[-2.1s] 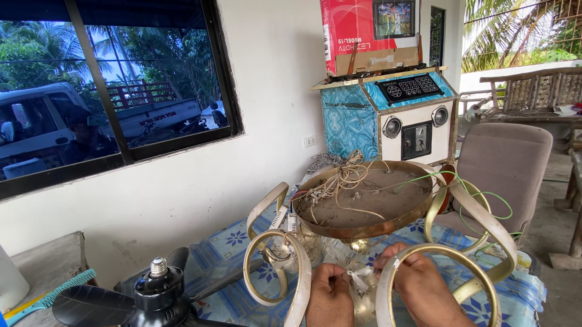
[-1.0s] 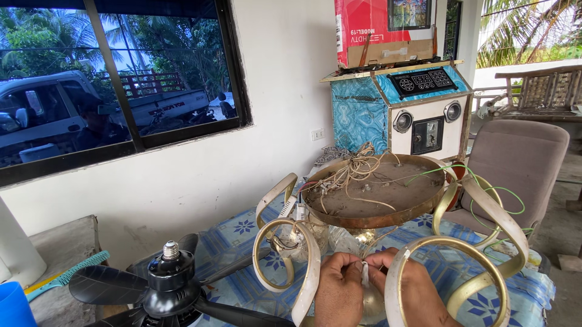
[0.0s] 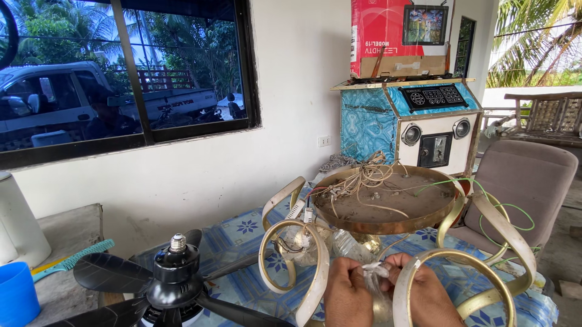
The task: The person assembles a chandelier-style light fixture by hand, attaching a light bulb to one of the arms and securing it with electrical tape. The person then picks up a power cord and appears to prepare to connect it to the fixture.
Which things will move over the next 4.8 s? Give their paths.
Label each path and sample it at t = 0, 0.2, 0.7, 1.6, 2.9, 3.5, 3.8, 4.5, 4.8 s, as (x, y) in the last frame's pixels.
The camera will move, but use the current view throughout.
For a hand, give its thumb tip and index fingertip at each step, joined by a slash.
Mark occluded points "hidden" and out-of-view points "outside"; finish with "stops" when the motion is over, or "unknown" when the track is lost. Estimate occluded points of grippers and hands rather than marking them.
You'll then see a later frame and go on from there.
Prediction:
translucent plastic bag: (377, 291) (379, 291) (376, 291) (374, 285) (372, 294) (366, 300) (358, 307) (363, 316) (359, 321)
left hand: (360, 270)/(357, 270) (367, 276)/(363, 275) (358, 269)/(359, 268) (359, 270)/(343, 260) (353, 288)/(328, 273) (350, 289)/(335, 263) (326, 271)/(327, 267) (315, 262)/(331, 262) (318, 270)/(330, 263)
right hand: (385, 271)/(381, 271) (387, 270)/(387, 260) (385, 280)/(384, 267) (389, 268)/(389, 268) (405, 266)/(404, 264) (386, 285)/(378, 287) (387, 293)/(378, 288) (375, 300)/(387, 257) (360, 299)/(385, 249)

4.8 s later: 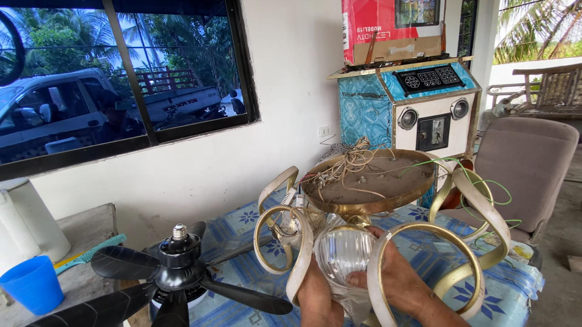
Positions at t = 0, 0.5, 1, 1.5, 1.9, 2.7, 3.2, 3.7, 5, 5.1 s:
gold chandelier with ring arms: (366, 202) (366, 203) (367, 205) (363, 214) (363, 214) (363, 214) (363, 214) (363, 214) (359, 207) (361, 207)
translucent plastic bag: (347, 298) (347, 300) (327, 309) (304, 284) (262, 326) outside outside outside stops
left hand: (308, 253)/(321, 246) (324, 281)/(331, 283) (283, 277)/(292, 287) (246, 238)/(245, 252) (208, 244)/(204, 259) outside outside (167, 266)/(159, 244) (327, 258)/(317, 267) (339, 263)/(328, 274)
right hand: (347, 277)/(372, 231) (393, 249)/(385, 241) (354, 271)/(370, 238) (409, 262)/(410, 242) (229, 315)/(236, 242) outside/(57, 318) outside (180, 298)/(191, 261) (446, 217)/(459, 191) (449, 210)/(463, 187)

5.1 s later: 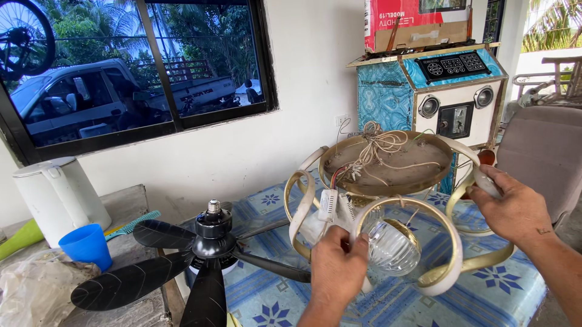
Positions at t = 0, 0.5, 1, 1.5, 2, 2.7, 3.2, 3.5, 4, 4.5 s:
translucent plastic bag: (323, 227) (323, 227) (323, 227) (355, 246) (354, 234) (358, 234) (374, 237) (373, 235) (368, 231) (369, 232)
left hand: (364, 236)/(352, 247) (411, 261)/(406, 260) (363, 254)/(350, 233) (405, 273)/(396, 270) (381, 265)/(366, 237) (380, 268)/(353, 229) (395, 250)/(373, 219) (385, 255)/(373, 244) (371, 247)/(362, 230) (364, 242)/(364, 243)
right hand: (471, 191)/(486, 169) (374, 224)/(374, 224) (419, 247)/(419, 263) (376, 218)/(370, 212) (366, 229)/(362, 232) (370, 227)/(360, 242) (368, 212)/(366, 221) (385, 235)/(381, 226) (377, 242)/(378, 235) (376, 248)/(374, 238)

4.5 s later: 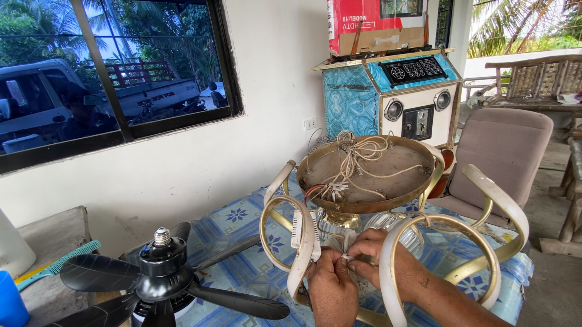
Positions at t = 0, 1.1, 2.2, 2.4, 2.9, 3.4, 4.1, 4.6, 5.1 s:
translucent plastic bag: (346, 250) (344, 248) (342, 244) (342, 243) (341, 245) (345, 252) (344, 248) (343, 248) (356, 259)
right hand: (354, 267)/(351, 256) (363, 267)/(359, 256) (356, 260)/(352, 250) (357, 263)/(354, 252) (358, 258)/(359, 252) (364, 259)/(364, 254) (357, 260)/(353, 251) (360, 257)/(363, 253) (364, 251)/(367, 253)

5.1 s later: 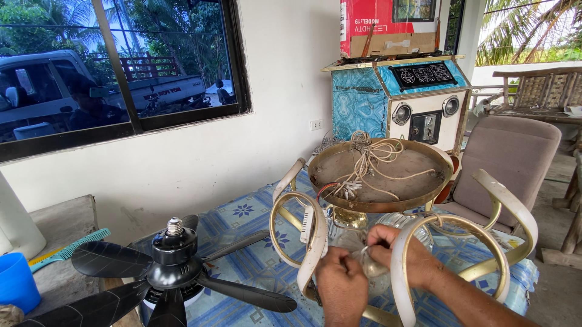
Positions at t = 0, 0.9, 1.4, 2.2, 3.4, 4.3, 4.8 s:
translucent plastic bag: (364, 259) (358, 251) (365, 250) (359, 243) (359, 243) (363, 249) (365, 256)
left hand: (350, 261)/(352, 259) (351, 259)/(352, 259) (368, 257)/(360, 246) (364, 256)/(364, 255) (366, 260)/(365, 261) (363, 261)/(363, 261) (348, 259)/(350, 261)
right hand: (369, 252)/(372, 254) (367, 253)/(369, 251) (373, 253)/(369, 248) (373, 260)/(368, 249) (375, 263)/(372, 253) (373, 262)/(371, 255) (396, 245)/(389, 240)

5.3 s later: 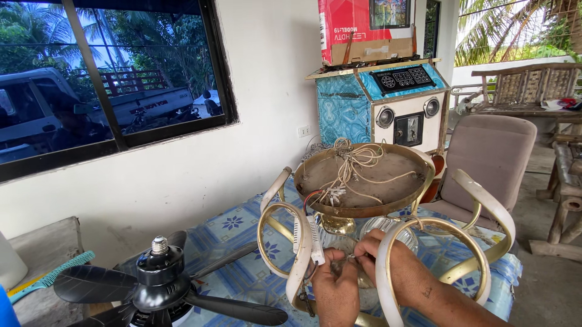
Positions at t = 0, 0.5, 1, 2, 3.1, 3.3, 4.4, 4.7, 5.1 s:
translucent plastic bag: (351, 261) (349, 255) (353, 255) (363, 268) stops
left hand: (349, 261)/(346, 259) (351, 262)/(352, 258) (356, 266)/(353, 262) (353, 268)/(353, 268) (352, 262)/(350, 253) (347, 260)/(348, 256) (343, 259)/(337, 251) (344, 258)/(342, 251) (350, 262)/(347, 251)
right hand: (361, 264)/(358, 254) (364, 264)/(358, 256) (365, 259)/(361, 246) (372, 252)/(372, 260) (373, 243)/(377, 250) (376, 250)/(376, 255) (375, 247)/(373, 252) (375, 245)/(375, 250) (374, 254)/(371, 253)

